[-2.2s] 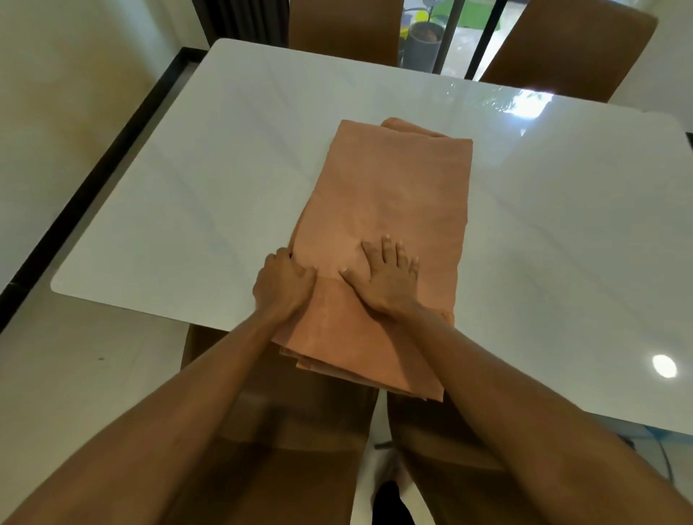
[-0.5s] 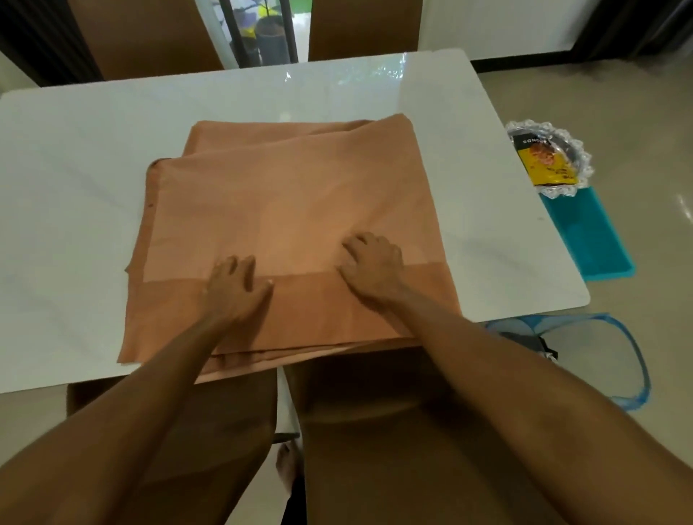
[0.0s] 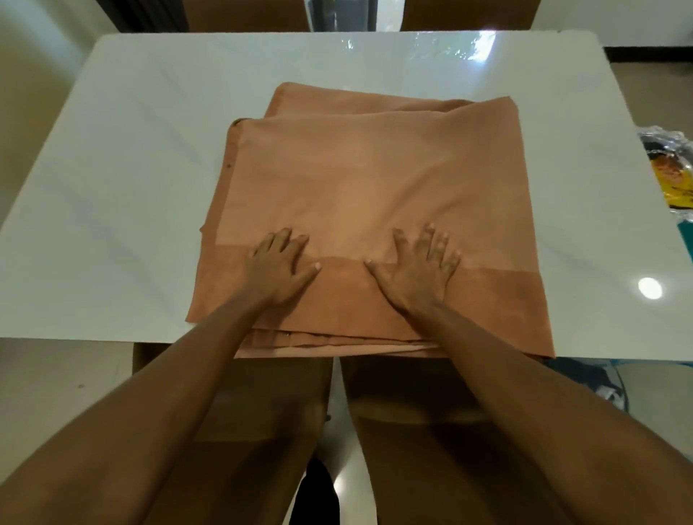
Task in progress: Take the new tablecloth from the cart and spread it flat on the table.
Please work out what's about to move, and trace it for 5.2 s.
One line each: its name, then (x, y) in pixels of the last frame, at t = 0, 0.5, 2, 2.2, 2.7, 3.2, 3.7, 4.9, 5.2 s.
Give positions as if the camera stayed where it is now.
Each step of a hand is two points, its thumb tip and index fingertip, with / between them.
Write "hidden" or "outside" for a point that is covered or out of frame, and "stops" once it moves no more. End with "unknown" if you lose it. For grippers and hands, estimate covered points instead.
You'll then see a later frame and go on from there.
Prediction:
peach-orange tablecloth: (370, 222) (255, 225) (236, 236) (258, 227) (282, 184) (273, 192) (300, 206) (302, 211) (326, 215)
left hand: (317, 262)/(305, 232) (268, 269)/(261, 275) (167, 161)/(174, 157) (198, 172)/(202, 167) (260, 127)/(249, 110) (270, 197)/(257, 172) (312, 235)/(295, 213) (271, 308)/(260, 303) (283, 288)/(285, 297)
right hand: (371, 258)/(400, 229) (261, 208)/(275, 186) (367, 252)/(384, 255) (378, 247)/(384, 242) (331, 114)/(342, 84) (318, 189)/(335, 169) (386, 198)/(395, 187) (302, 313)/(308, 283) (337, 323)/(353, 284)

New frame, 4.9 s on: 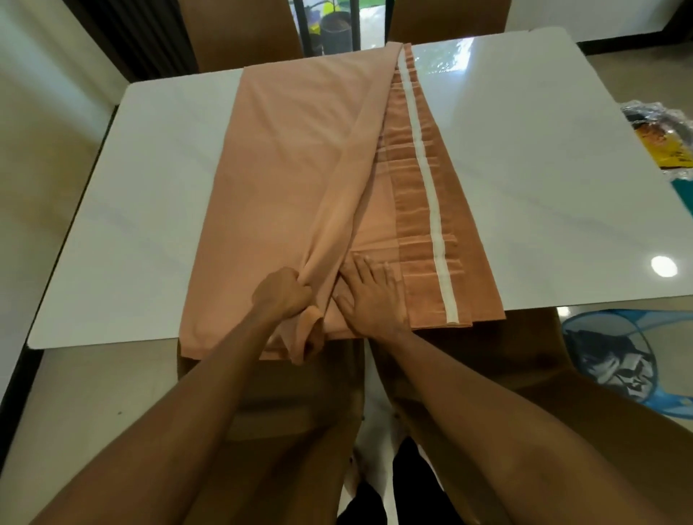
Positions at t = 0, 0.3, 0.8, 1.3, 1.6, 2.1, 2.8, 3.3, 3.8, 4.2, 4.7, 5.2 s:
peach-orange tablecloth: (330, 200) (352, 201) (381, 211) (335, 222) (338, 218) (355, 202) (424, 199) (463, 183) (454, 176) (436, 182) (417, 181) (399, 180)
left hand: (312, 289)/(301, 287) (323, 268)/(323, 279) (245, 302)/(248, 296) (112, 332)/(104, 331) (179, 316)/(168, 291) (352, 210)/(345, 189) (471, 240)/(454, 211) (501, 212)/(493, 197) (503, 121)/(491, 120) (312, 79)/(299, 83) unknown
right hand: (339, 292)/(341, 266) (372, 298)/(382, 263) (381, 288)/(387, 268) (316, 299)/(328, 266) (315, 326)/(333, 286) (379, 188)/(389, 169) (492, 220)/(502, 196) (546, 217)/(550, 208) (523, 133)/(527, 118) (494, 123)/(499, 119) unknown

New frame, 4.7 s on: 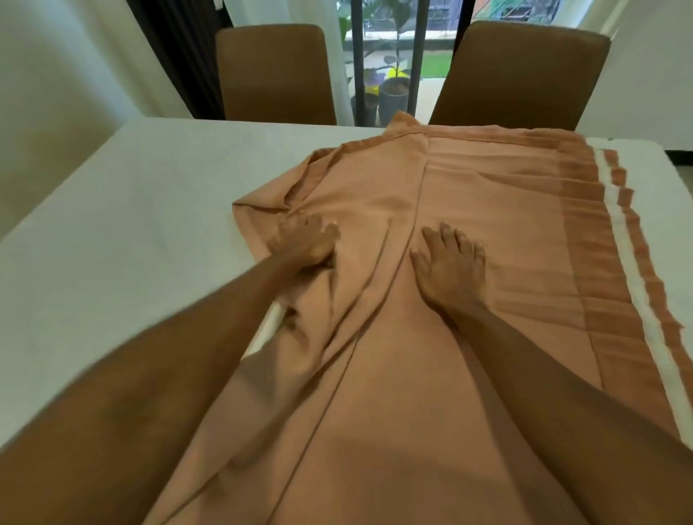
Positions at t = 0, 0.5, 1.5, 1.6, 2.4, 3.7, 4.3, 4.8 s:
peach-orange tablecloth: (404, 311) (378, 304) (328, 311) (313, 313) (232, 328) (277, 351) (404, 353) (474, 369)

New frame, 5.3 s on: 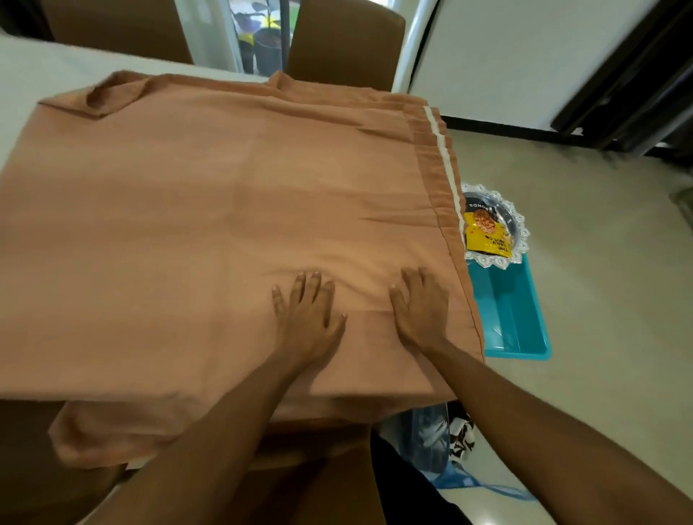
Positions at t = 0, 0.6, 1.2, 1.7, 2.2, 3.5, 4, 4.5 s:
peach-orange tablecloth: (233, 249) (283, 223) (313, 180) (323, 182) (329, 185) (317, 254) (345, 256) (346, 257)
left hand: (342, 311)/(329, 280) (349, 176)/(335, 160) (371, 120)/(358, 104) (389, 116)/(377, 100) (417, 177)/(409, 165) (440, 322)/(427, 296) (482, 410)/(478, 360) (481, 394)/(474, 358)
right hand: (396, 286)/(406, 275) (373, 157)/(377, 146) (395, 112)/(401, 104) (413, 105)/(421, 99) (414, 117)/(424, 104) (444, 280)/(444, 260) (485, 372)/(470, 377) (470, 371)/(457, 373)

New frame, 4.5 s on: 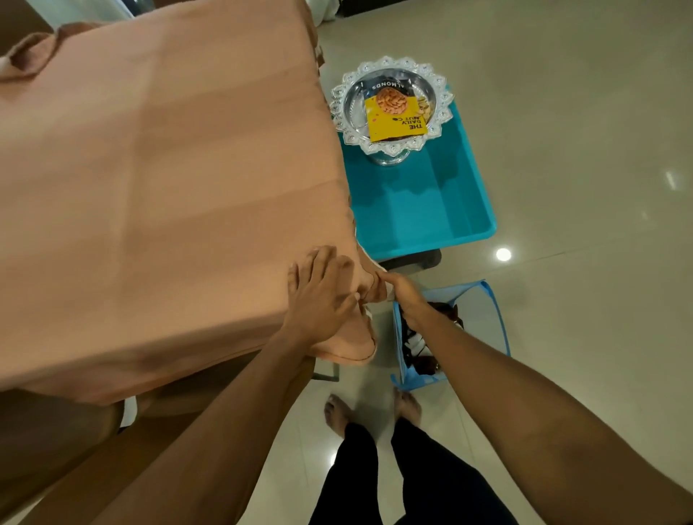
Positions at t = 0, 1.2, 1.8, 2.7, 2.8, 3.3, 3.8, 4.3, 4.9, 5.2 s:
peach-orange tablecloth: (162, 195) (124, 203) (110, 206) (100, 209) (87, 216) (111, 202) (157, 154) (157, 123) (172, 119) (187, 119)
left hand: (355, 291)/(347, 257) (279, 186)/(270, 195) (246, 254)/(241, 253) (91, 178)/(113, 185) (55, 180)/(72, 188) (132, 194)/(106, 175) (255, 103)/(225, 74) (160, 47)/(158, 28) (218, 39)/(176, 1) (170, 4)/(168, 4)
right hand: (377, 272)/(375, 277) (337, 239)/(332, 220) (292, 238)/(301, 221) (241, 241)/(259, 209) (236, 241)/(256, 210) (256, 167)/(268, 163) (263, 71)/(266, 49) (193, 36)/(183, 16) (236, 37)/(239, 30) (235, 37)/(236, 26)

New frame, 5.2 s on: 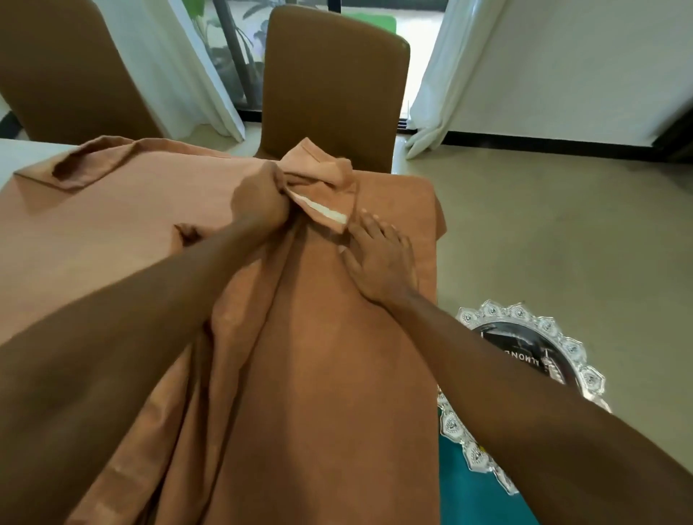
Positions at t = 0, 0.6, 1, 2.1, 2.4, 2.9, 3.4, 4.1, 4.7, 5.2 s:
peach-orange tablecloth: (238, 325) (221, 335) (224, 341) outside outside outside outside outside outside outside
left hand: (279, 182)/(276, 176) (287, 216)/(269, 200) (102, 185)/(88, 167) outside outside outside outside outside outside outside
right hand: (344, 246)/(350, 225) (337, 248)/(349, 222) (336, 247)/(349, 222) outside outside outside outside outside outside outside

